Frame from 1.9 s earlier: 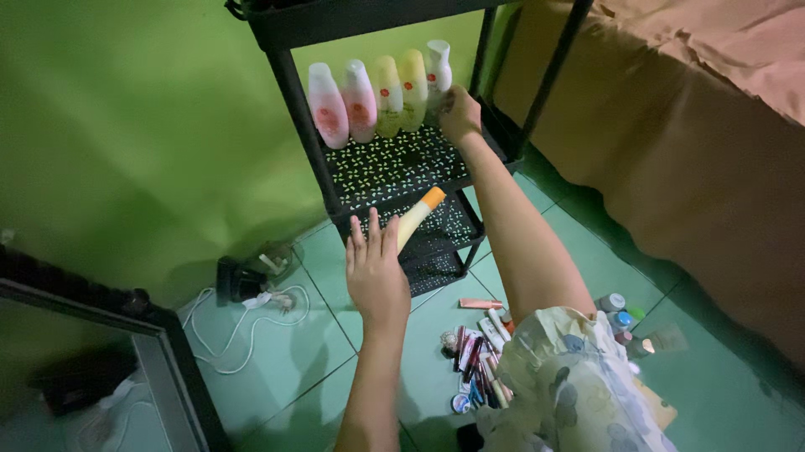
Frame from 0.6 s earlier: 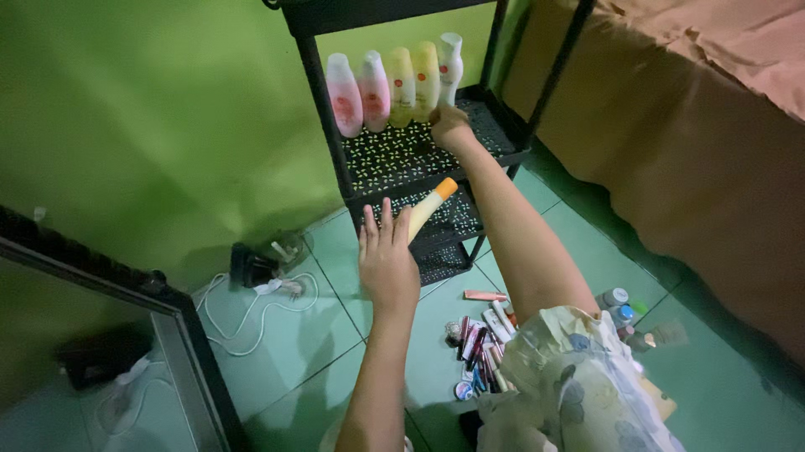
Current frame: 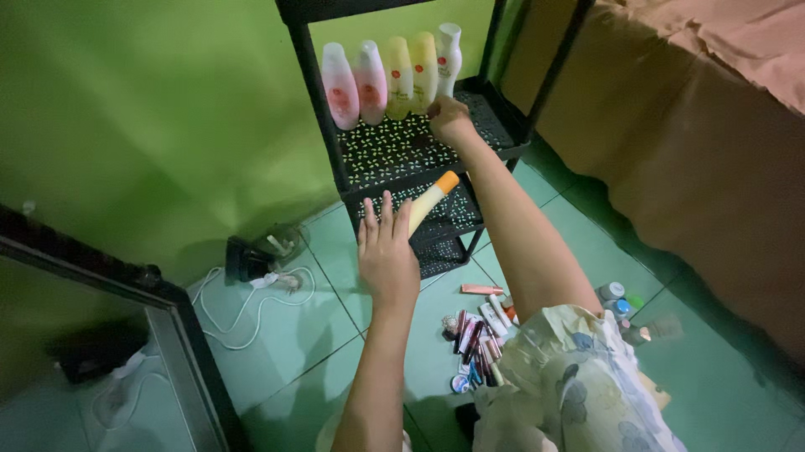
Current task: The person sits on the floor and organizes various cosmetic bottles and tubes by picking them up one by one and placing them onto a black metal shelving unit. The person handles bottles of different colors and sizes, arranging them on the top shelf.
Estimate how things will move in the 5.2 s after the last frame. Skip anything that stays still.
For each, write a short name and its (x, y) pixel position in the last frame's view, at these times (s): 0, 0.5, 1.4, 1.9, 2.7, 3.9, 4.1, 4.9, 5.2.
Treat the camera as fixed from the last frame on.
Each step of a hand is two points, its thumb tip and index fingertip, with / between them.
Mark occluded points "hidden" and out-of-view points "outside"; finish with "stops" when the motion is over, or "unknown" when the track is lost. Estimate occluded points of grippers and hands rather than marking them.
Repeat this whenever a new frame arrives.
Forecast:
yellow bottle with orange cap: (425, 205) (426, 206) (477, 240) (459, 226) (492, 112) (469, 67) (466, 65) stops
left hand: (399, 234)/(405, 200) (400, 234)/(407, 202) (466, 293)/(468, 248) (461, 265)/(452, 233) (435, 288)/(400, 244) stops
right hand: (434, 118)/(432, 110) (478, 144)/(476, 128) (481, 230)/(477, 216) (467, 239)/(463, 215) (493, 127)/(503, 104) (471, 91)/(479, 78) (470, 86)/(474, 78) (471, 91)/(485, 74) (476, 192)/(494, 163)

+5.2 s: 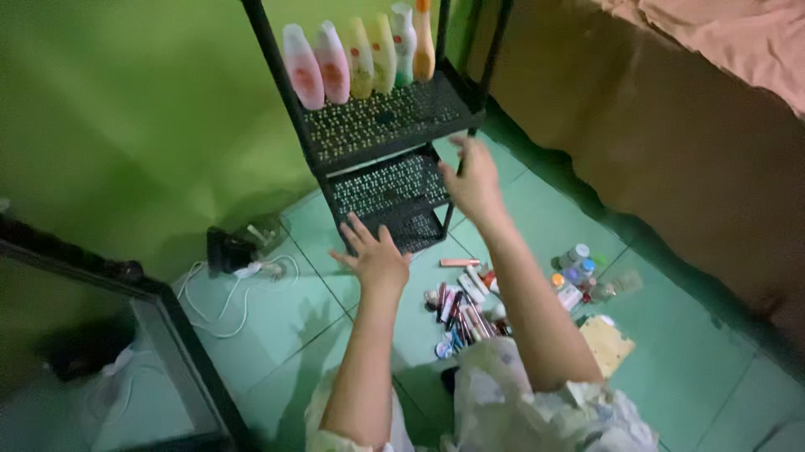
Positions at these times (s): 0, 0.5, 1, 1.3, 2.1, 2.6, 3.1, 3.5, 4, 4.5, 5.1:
left hand: (409, 257)/(378, 227) (419, 294)/(391, 249) (427, 289)/(401, 235) (431, 275)/(403, 222) (430, 269)/(415, 219) (429, 271)/(413, 222) (426, 280)/(418, 227) (421, 279)/(416, 229) (421, 282)/(422, 237) (422, 284)/(416, 228) (428, 282)/(411, 222)
right hand: (442, 168)/(456, 140) (444, 285)/(463, 252) (449, 285)/(469, 247) (442, 281)/(472, 238) (462, 268)/(491, 234) (448, 272)/(484, 237) (443, 279)/(479, 238) (450, 280)/(476, 240) (445, 277)/(473, 240) (441, 278)/(473, 240) (483, 268)/(510, 242)

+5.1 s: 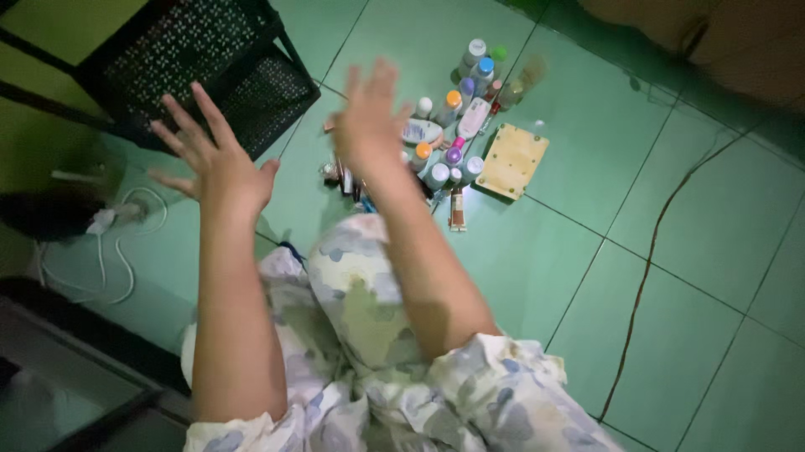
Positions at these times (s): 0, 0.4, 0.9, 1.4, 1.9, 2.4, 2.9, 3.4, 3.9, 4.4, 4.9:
green-capped Marina lotion bottle: (497, 59) (497, 59) (487, 36) (499, 45) outside (193, 131) (166, 130) (191, 113) (260, 108) (261, 110) (239, 105)
left hand: (275, 162)/(200, 88) (304, 161)/(241, 81) (316, 153)/(269, 78) (318, 153)/(272, 85) (350, 124)/(299, 65) (315, 133)/(305, 114) (306, 136)/(272, 110) (304, 132)/(256, 86) (334, 138)/(283, 89) (336, 146)/(308, 120) (327, 136)/(286, 113)
right hand: (337, 118)/(358, 68) (503, 98)/(503, 88) (490, 60)/(483, 47) (505, 71)/(502, 54) outside (243, 49)/outside (218, 52)/(216, 56) (233, 62)/(231, 72) (275, 31)/(286, 53) (247, 45)/(256, 62) (244, 62)/(245, 48)

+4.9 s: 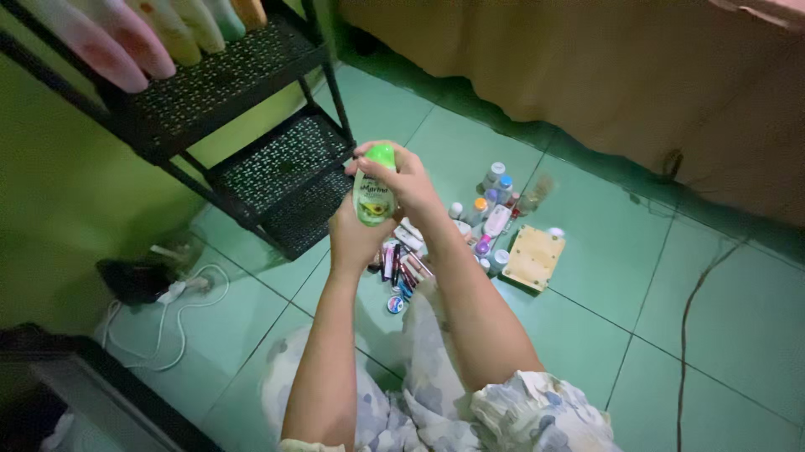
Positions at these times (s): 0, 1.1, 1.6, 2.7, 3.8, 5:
green-capped Marina lotion bottle: (375, 185) (176, 44) (175, 72) (166, 73) (140, 91) (140, 91)
left hand: (401, 213)/(373, 198) (351, 243)/(310, 220) (332, 247)/(296, 226) (336, 249)/(299, 225) (373, 221)/(345, 175) (383, 227)/(357, 195)
right hand: (363, 163)/(360, 156) (187, 68)/(188, 39) (187, 90)/(184, 64) (187, 103)/(175, 68) (373, 218)/(379, 202) (534, 231)/(534, 227)

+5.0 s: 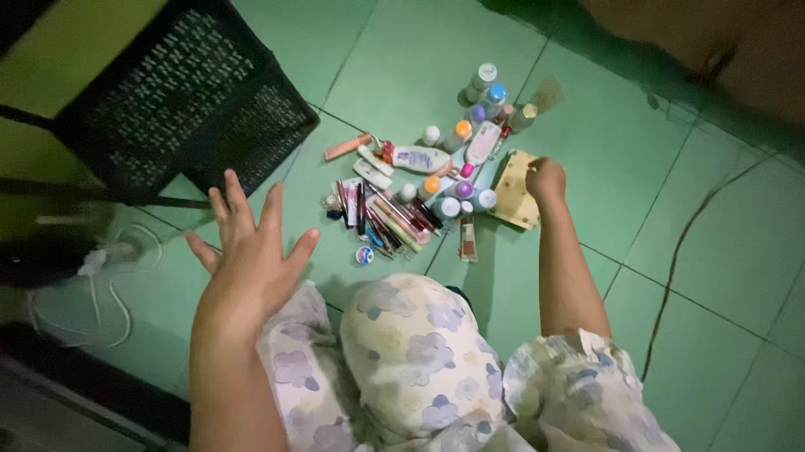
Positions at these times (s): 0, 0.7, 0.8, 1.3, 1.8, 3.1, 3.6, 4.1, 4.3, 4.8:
purple-capped Marina lotion bottle: (475, 117) (475, 117) (475, 117) (475, 117) (475, 117) (492, 97) (158, 227) (127, 206) (172, 204) (176, 204)
left hand: (314, 234)/(273, 183) (318, 228)/(280, 181) (317, 229)/(279, 179) (319, 227)/(281, 180) (318, 227)/(280, 182) (314, 235)/(275, 193) (161, 259)/(194, 220) (189, 239)/(165, 221) (163, 230)/(192, 218) (139, 236)/(192, 219)
right hand: (531, 171)/(531, 165) (501, 217)/(504, 202) (502, 219)/(506, 204) (482, 221)/(480, 211) (484, 223)/(481, 213) (509, 100)/(508, 70) (134, 211)/(65, 155) (142, 205)/(126, 164) (171, 161)/(165, 139) (154, 227)/(150, 169)

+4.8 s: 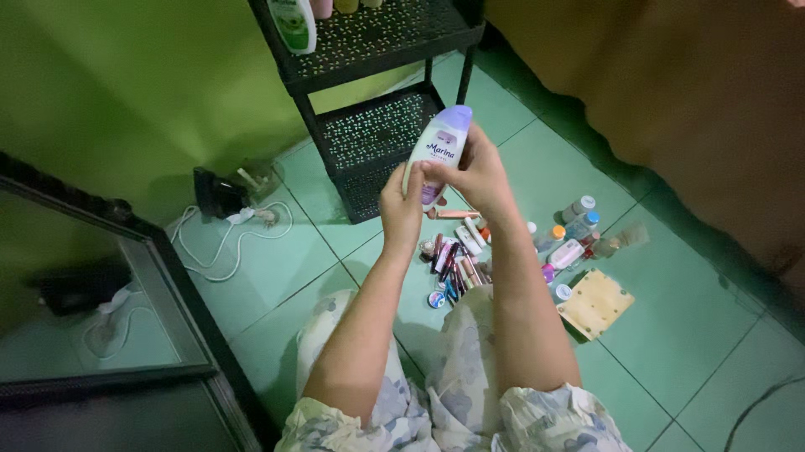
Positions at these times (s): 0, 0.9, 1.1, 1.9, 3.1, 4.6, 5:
purple-capped Marina lotion bottle: (438, 156) (419, 153) (417, 152) outside (342, 5) (323, 14) (323, 14)
left hand: (411, 163)/(429, 170) (417, 168)/(407, 171) (394, 163)/(395, 172) (416, 222)/(384, 199) (417, 224)/(393, 203) (445, 217)/(418, 177) (448, 227)/(427, 173)
right hand: (434, 159)/(442, 132) (430, 142)/(420, 159) (409, 178)/(408, 172) (361, 24)/outside (341, 28)/(350, 1) (504, 208)/(524, 194) (461, 231)/(495, 200)

